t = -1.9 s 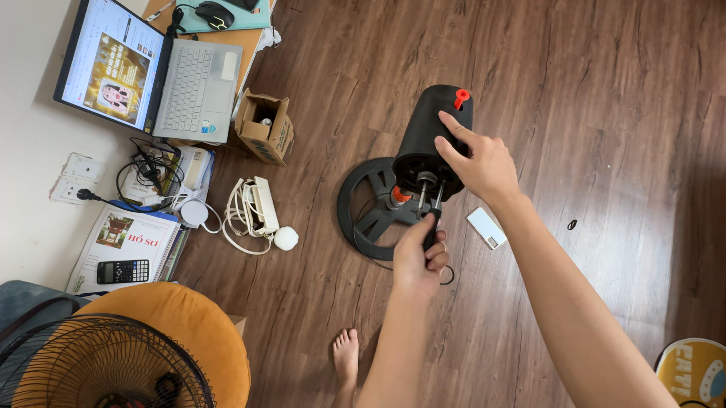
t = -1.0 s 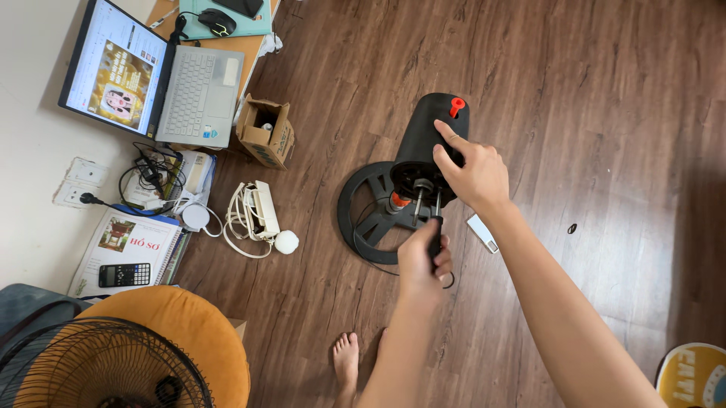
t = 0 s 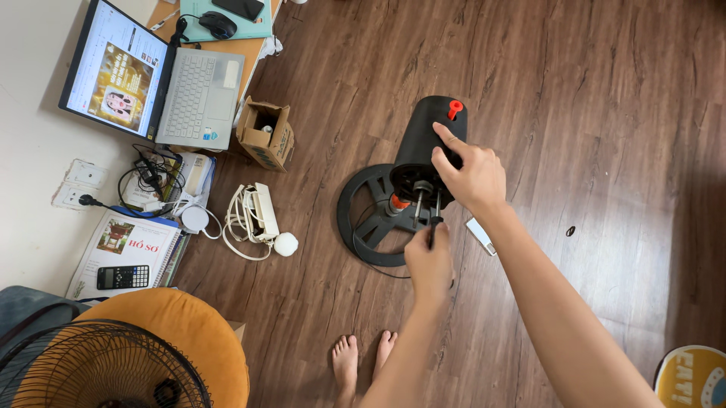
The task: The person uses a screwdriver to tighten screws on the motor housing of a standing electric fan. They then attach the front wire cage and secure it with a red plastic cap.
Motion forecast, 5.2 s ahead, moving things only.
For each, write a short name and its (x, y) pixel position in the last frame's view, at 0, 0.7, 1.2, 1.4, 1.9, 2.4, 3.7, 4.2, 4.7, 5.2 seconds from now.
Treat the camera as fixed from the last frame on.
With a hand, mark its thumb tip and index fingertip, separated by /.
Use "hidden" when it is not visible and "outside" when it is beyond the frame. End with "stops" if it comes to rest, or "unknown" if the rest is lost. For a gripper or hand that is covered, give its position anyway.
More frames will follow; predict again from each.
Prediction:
black-handled screwdriver: (436, 224) (440, 225) (439, 227) (439, 232) (441, 223) (440, 226) (383, 220) (388, 196) (399, 241) (439, 236)
left hand: (436, 223)/(444, 227) (443, 222)/(450, 236) (447, 225)/(447, 239) (426, 227)/(451, 221) (443, 220)/(449, 236) (447, 221)/(448, 234) (391, 211)/(389, 199) (402, 183)/(403, 177) (414, 234)/(415, 247) (446, 243)/(457, 253)
right hand: (438, 152)/(439, 125) (443, 155)/(441, 127) (443, 156)/(442, 128) (442, 154)/(442, 126) (446, 154)/(445, 126) (446, 153)/(444, 126) (449, 150)/(446, 123) (451, 160)/(454, 122) (451, 203)/(455, 123) (451, 203)/(454, 125)

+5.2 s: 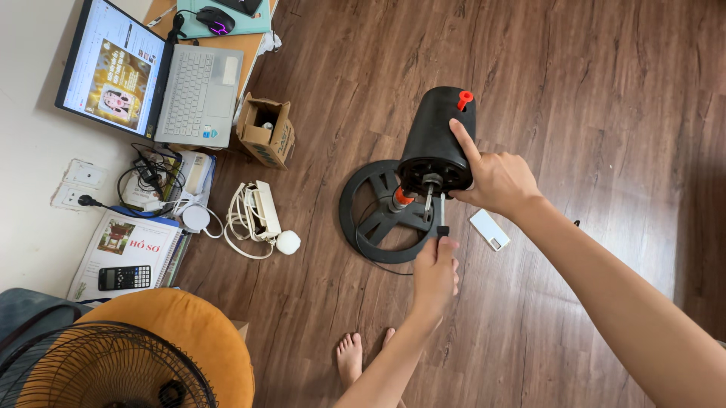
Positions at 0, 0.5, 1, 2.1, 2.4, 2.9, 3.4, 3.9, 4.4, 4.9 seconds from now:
black-handled screwdriver: (442, 231) (444, 221) (444, 220) (447, 228) (448, 220) (447, 217) (447, 226) (449, 211) (403, 220) (414, 202)
left hand: (450, 238)/(461, 249) (449, 226)/(459, 234) (446, 220)/(455, 227) (440, 223)/(457, 224) (447, 217)/(460, 229) (453, 219)/(448, 233) (437, 218)/(460, 211) (448, 212)/(464, 225) (404, 227)/(421, 236) (411, 204)/(427, 215)

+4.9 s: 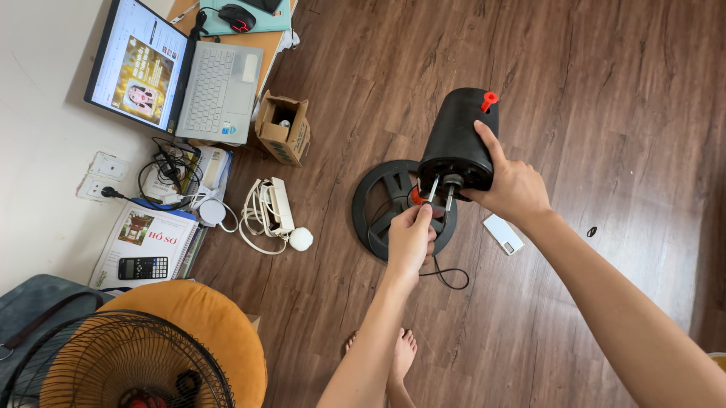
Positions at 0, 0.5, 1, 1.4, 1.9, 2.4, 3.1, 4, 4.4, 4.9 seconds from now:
black-handled screwdriver: (428, 204) (427, 208) (427, 212) (423, 215) (422, 211) (422, 200) (423, 202) (421, 203) (418, 215) (421, 207)
left hand: (425, 206)/(440, 217) (428, 207)/(435, 216) (423, 210)/(438, 219) (418, 207)/(434, 221) (418, 201)/(425, 216) (428, 206)/(416, 212) (428, 209)/(420, 217) (428, 207)/(418, 212) (413, 206)/(428, 223) (428, 207)/(416, 209)

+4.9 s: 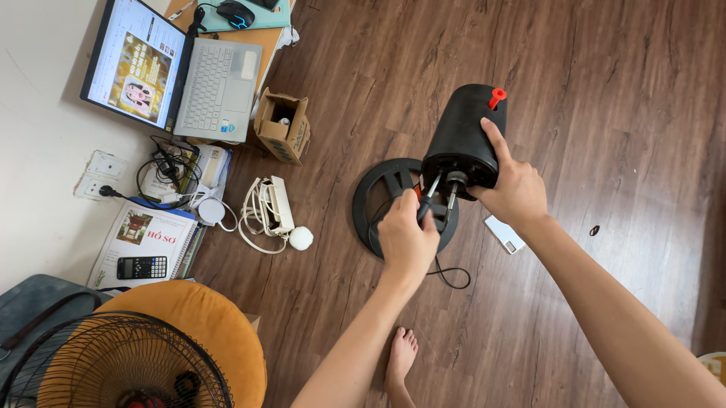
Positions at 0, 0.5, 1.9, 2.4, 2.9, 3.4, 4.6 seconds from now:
black-handled screwdriver: (424, 206) (422, 212) (432, 198) (396, 230) (295, 309) outside outside
black wire rear fan grille with open hub: (129, 374) (129, 374) (129, 374) (129, 374) (129, 374) (129, 374) outside
crumpled white tissue: hidden hidden hidden hidden (369, 313) (301, 353) hidden
left hand: (431, 206)/(419, 209) (419, 199)/(433, 217) (433, 205)/(425, 199) (400, 229)/(401, 246) (296, 312)/(311, 316) outside outside
right hand: (471, 191)/(487, 118) (471, 192)/(486, 120) (475, 191)/(493, 118) (479, 205)/(513, 170) (365, 280)/(360, 293) (251, 326)/(269, 321) outside

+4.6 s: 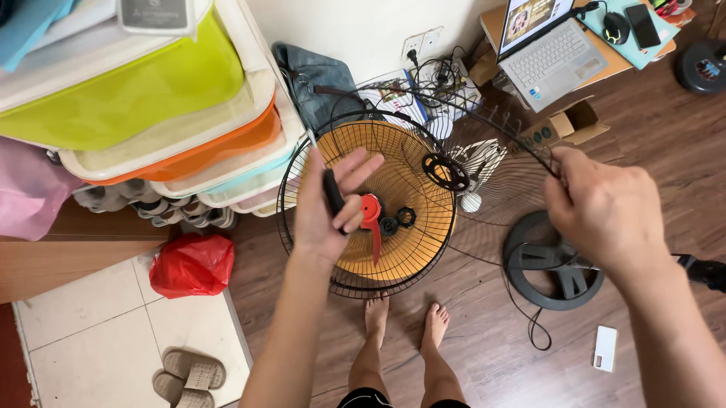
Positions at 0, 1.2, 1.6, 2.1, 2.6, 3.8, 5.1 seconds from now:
black-handled screwdriver: (330, 187) (255, 213) (242, 180) (259, 188) (263, 203) (317, 237) (679, 327)
black wire rear fan grille with open hub: (445, 172) (344, 123) (324, 115) (325, 119) (324, 122) (321, 130) (321, 130)
black plastic ring lock nut: (406, 216) (406, 216) (406, 216) (406, 216) (406, 216) (412, 214) (722, 352)
left hand: (311, 152)/(364, 156) (249, 186)/(252, 148) (230, 151)/(239, 126) (237, 155)/(246, 129) (233, 172)/(242, 150) (292, 211)/(313, 196) (707, 352)/(698, 352)
right hand: (554, 172)/(560, 157) (454, 65)/(428, 42) (397, 16)/(387, 1) (410, 191)/(415, 187) (397, 238)/(400, 211) (403, 226)/(421, 208) outside/(705, 352)

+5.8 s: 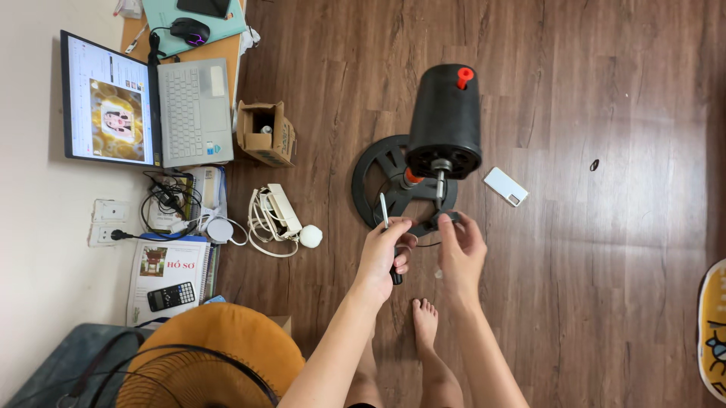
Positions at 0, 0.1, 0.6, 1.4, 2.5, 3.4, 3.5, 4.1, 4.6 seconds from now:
black-handled screwdriver: (390, 238) (381, 238) (332, 273) outside outside outside (66, 398) (374, 209) (369, 191)
black wire rear fan grille with open hub: (68, 391) (68, 391) (68, 391) (68, 391) outside (323, 269) (346, 261) (400, 211) (399, 188)
black plastic ring lock nut: (447, 220) (446, 220) (380, 253) (275, 369) (270, 345) (449, 330) (471, 328) (434, 287) (409, 257)
crumpled white tissue: (439, 272) (438, 271) (389, 294) (300, 376) hidden (467, 352) (486, 350) (438, 307) (408, 276)
left hand: (404, 224)/(410, 226) (396, 225)/(401, 227) (342, 258)/(349, 257) outside outside outside (122, 367)/(109, 370) (379, 210)/(376, 200) (373, 178)/(367, 172)
right hand: (446, 220)/(446, 216) (448, 218)/(448, 215) (402, 247)/(379, 239) (256, 352)/(268, 354) (261, 351)/(277, 336) (444, 301)/(433, 311) (468, 299)/(454, 310) (441, 267)/(429, 279) (418, 243)/(407, 248)

